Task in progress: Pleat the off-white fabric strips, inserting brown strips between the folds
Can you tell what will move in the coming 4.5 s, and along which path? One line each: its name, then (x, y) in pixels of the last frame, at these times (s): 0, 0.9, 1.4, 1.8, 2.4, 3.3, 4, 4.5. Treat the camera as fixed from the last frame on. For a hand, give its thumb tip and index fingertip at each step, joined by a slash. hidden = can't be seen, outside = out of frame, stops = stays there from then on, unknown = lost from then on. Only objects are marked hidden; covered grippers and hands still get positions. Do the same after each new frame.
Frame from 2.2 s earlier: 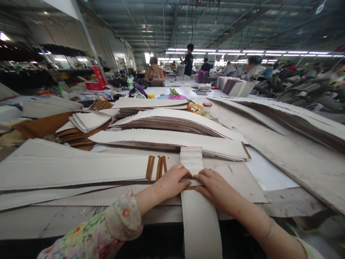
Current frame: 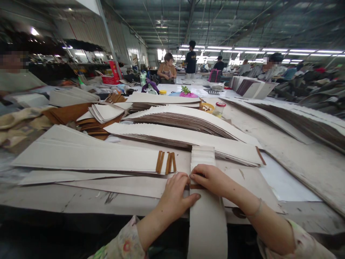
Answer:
off-white fabric strips with brown ends: (208, 226) (208, 225) (124, 214) (106, 192) (79, 159) (98, 157) stops
off-white fabric strips with brown ends: hidden hidden (209, 212) (209, 212) (209, 212) (209, 218) stops
left hand: (197, 197)/(192, 188) (197, 197)/(191, 195) (79, 171)/(94, 172) unknown
right hand: (193, 177)/(193, 182) (196, 172)/(202, 182) (200, 170)/(199, 180) (201, 176)/(199, 181) (202, 182)/(198, 184) (218, 187)/(215, 177) (214, 178)/(215, 181) (219, 189)/(217, 178)

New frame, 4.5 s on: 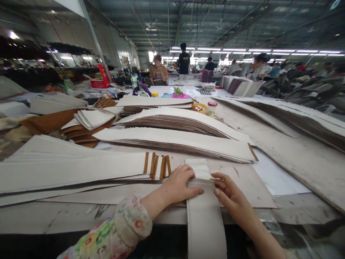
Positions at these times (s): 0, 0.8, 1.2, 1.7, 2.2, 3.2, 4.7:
off-white fabric strips with brown ends: (205, 223) (207, 226) (207, 229) (208, 234) (208, 233) (207, 228) (205, 229)
left hand: (203, 193)/(195, 183) (203, 189)/(207, 185) (203, 187)/(212, 186) (205, 190)/(212, 191) (205, 192)/(211, 189) (197, 192)/(196, 189) (190, 174)/(191, 177)
right hand: (214, 190)/(212, 179) (211, 193)/(215, 174) (213, 200)/(210, 199) (214, 199)/(210, 198) (214, 195)/(214, 185) (204, 191)/(199, 189) (203, 197)/(197, 186)

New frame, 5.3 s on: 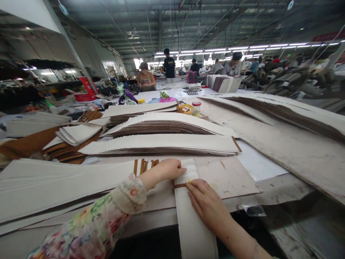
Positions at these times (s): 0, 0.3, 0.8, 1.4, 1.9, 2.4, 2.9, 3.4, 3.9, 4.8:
off-white fabric strips with brown ends: (194, 226) (196, 225) (198, 228) (200, 229) (200, 227) (194, 229) (188, 224) (185, 224) (183, 215) (182, 224)
left hand: (185, 171)/(179, 174) (183, 174)/(181, 175) (196, 172)/(200, 167) (191, 176)/(197, 177) (192, 180)/(198, 181) (185, 181)/(186, 176) (184, 181)/(184, 179) (177, 182)/(177, 178) (177, 183)/(178, 184) (181, 200)/(176, 190)
right hand: (192, 193)/(184, 186) (192, 193)/(185, 186) (192, 193)/(184, 185) (193, 194)/(185, 186) (193, 191)/(187, 188) (192, 183)/(189, 172) (190, 183)/(185, 178) (191, 183)/(177, 177) (190, 184)/(180, 185) (184, 177)/(188, 183)

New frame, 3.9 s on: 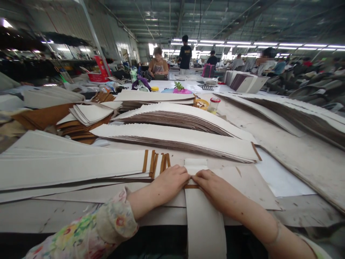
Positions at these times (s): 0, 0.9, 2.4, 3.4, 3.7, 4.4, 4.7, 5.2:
off-white fabric strips with brown ends: (205, 225) (208, 245) hidden hidden hidden (26, 174) (90, 162) (90, 162)
off-white fabric strips with brown ends: hidden hidden (204, 227) (204, 227) (204, 227) (204, 227) (204, 227) (208, 220)
left hand: (189, 182)/(189, 182) (193, 200)/(188, 190) unknown
right hand: (203, 186)/(192, 184) (199, 178)/(202, 184) (198, 189)/(191, 189) (197, 193)/(192, 189) (196, 193)/(191, 188) (197, 190)/(192, 188) (199, 196)/(194, 194) (215, 189)/(209, 181)

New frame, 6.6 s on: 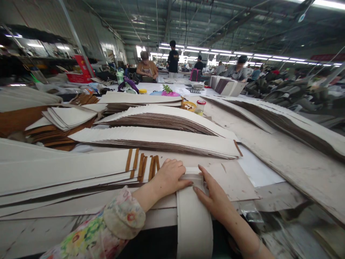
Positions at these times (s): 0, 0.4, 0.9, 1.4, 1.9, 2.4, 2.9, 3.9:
left hand: (193, 185)/(183, 179) (195, 181)/(199, 177) (195, 181)/(202, 181) (196, 185)/(202, 183) (193, 182)/(193, 180) (189, 184)/(187, 181) (184, 187)/(183, 181) (181, 177)/(183, 175)
right hand: (198, 187)/(200, 167) (201, 187)/(201, 177) (203, 193)/(200, 193) (203, 192)/(200, 193) (201, 186)/(197, 169) (200, 187)/(189, 179) (190, 187)/(189, 183) (194, 190)/(189, 181)

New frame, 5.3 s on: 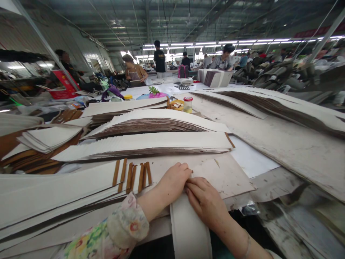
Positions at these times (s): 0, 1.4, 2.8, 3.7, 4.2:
off-white fabric strips with brown ends: (190, 227) (191, 221) (186, 224) (189, 223) (192, 208)
left hand: (188, 178)/(192, 177) (176, 178)/(175, 180) (177, 190)/(168, 191) (183, 197)/(176, 193) (181, 231)/(190, 211)
right hand: (190, 190)/(183, 186) (180, 184)/(177, 180) (195, 175)/(191, 176) (173, 178)/(179, 185) (192, 193)/(190, 186)

